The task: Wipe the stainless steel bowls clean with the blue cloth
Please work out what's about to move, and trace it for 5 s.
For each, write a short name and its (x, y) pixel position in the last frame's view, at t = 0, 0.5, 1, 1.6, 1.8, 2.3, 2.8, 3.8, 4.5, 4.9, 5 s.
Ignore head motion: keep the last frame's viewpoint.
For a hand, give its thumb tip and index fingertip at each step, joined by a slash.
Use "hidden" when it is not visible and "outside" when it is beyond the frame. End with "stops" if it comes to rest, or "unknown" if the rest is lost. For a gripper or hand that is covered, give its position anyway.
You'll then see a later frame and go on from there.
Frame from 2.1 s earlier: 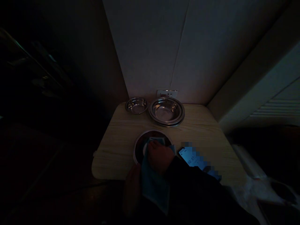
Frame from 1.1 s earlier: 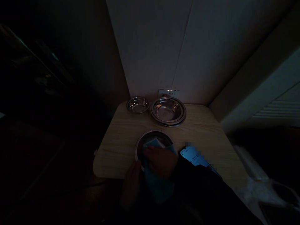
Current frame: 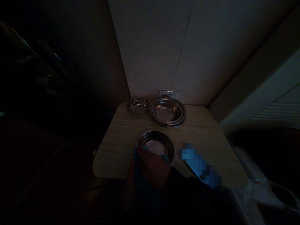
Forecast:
blue cloth: (150, 178) (151, 179) (160, 179) (167, 179) (160, 179) (164, 181) (166, 182) (159, 182) (158, 181) (158, 181) (156, 180)
stainless steel bowl: hidden (150, 150) (152, 153) (156, 156) (157, 154) (158, 158) (158, 161) (155, 160) (158, 158) (156, 159) (155, 159)
right hand: (138, 165)/(133, 153) (143, 167)/(141, 166) (152, 176)/(148, 173) (155, 182)/(151, 177) (148, 175)/(145, 171) (150, 182)/(147, 176) (151, 187)/(150, 178) (147, 181)/(146, 176) (149, 159)/(148, 152) (148, 179)/(148, 175) (145, 179)/(144, 172)

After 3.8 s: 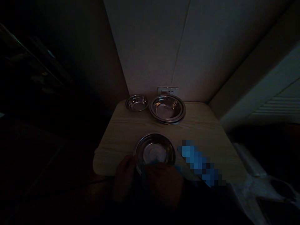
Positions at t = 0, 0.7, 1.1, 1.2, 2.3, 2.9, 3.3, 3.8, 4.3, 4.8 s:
blue cloth: (158, 178) (157, 177) (157, 176) (154, 176) (161, 174) (163, 176) (157, 177) (161, 177) (157, 177) (166, 172)
left hand: (137, 155)/(138, 161) (140, 154)/(140, 162) (138, 155)/(139, 161) (138, 155)/(139, 161) (139, 152)/(140, 158) (137, 156)/(139, 164) (138, 163)/(140, 172) (140, 166)/(140, 173) (136, 161)/(136, 164) (135, 155)/(130, 143)
right hand: (146, 177)/(145, 172) (148, 156)/(147, 149) (147, 176)/(147, 171) (144, 175)/(143, 168) (148, 179)/(147, 175) (152, 181)/(147, 176) (155, 193)/(148, 180) (158, 178)/(151, 171) (149, 180)/(141, 171) (153, 173)/(150, 173)

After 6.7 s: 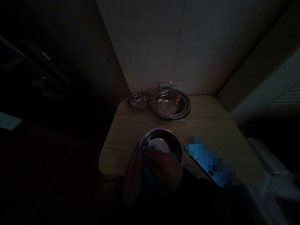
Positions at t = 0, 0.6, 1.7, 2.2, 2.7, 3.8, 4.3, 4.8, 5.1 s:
blue cloth: (154, 177) (157, 180) (157, 183) (161, 180) (162, 176) (165, 178) (160, 174) (174, 167) (177, 163)
stainless steel bowl: (161, 153) (165, 149) hidden hidden (169, 149) (173, 151) (170, 149) (168, 150) (169, 153)
left hand: (140, 154)/(139, 144) (145, 159)/(144, 148) unknown
right hand: (149, 158)/(141, 154) (151, 152)/(145, 139) (149, 156)/(141, 147) (154, 148)/(146, 140) (156, 142)/(148, 135) (159, 144)/(152, 136) (152, 155)/(142, 150) (175, 135)/(168, 129) (181, 136)/(175, 132)

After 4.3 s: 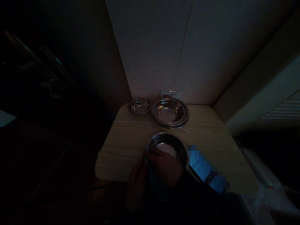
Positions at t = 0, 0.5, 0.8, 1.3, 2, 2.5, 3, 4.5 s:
blue cloth: (157, 180) (172, 173) (175, 169) (171, 178) (163, 172) (166, 181) (169, 191) (168, 145)
left hand: (147, 161)/(147, 155) (147, 161)/(148, 154) (146, 166)/(142, 160) (153, 168)/(153, 166) (158, 172)/(154, 156) (153, 164)/(155, 165) (159, 179)/(154, 164) (150, 155)/(150, 150)
right hand: (150, 160)/(140, 155) (173, 141)/(167, 136) (179, 143)/(173, 139) (184, 153)/(172, 140) (183, 158)/(176, 154) (184, 159)/(186, 139) (176, 182)/(169, 163) (168, 143)/(164, 131)

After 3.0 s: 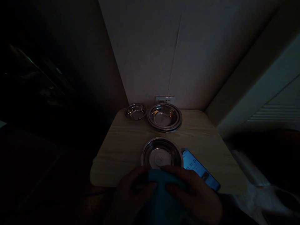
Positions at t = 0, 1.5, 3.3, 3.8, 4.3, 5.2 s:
blue cloth: (163, 193) (163, 149) (155, 169) (161, 172) (171, 171) (178, 167)
stainless steel bowl: (162, 161) (163, 161) hidden (163, 166) (159, 162) (155, 160)
left hand: (153, 181)/(149, 167) (145, 159)/(146, 154) unknown
right hand: (169, 184)/(163, 165) (163, 146)/(159, 135) (146, 175)/(138, 173) (151, 187)/(142, 187) (155, 190)/(149, 190) (158, 168)/(155, 166)

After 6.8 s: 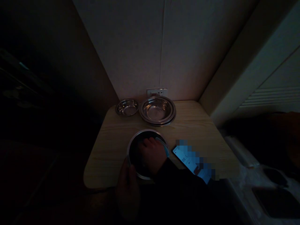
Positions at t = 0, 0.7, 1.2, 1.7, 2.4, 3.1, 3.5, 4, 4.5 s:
blue cloth: (152, 152) (152, 155) (146, 162) (144, 155) (144, 160) (144, 165) (139, 160) (141, 159) (143, 154)
left hand: (131, 166)/(128, 158) (133, 164)/(131, 156) (133, 163)/(131, 157) (133, 164)/(131, 157) (130, 162)/(130, 156) (130, 147)/(134, 144) (128, 154)/(132, 150) (129, 151)/(134, 149) (130, 148)/(135, 146)
right hand: (142, 150)/(142, 150) (140, 158)/(141, 159) (138, 155)/(135, 154) (139, 149)/(135, 146) unknown

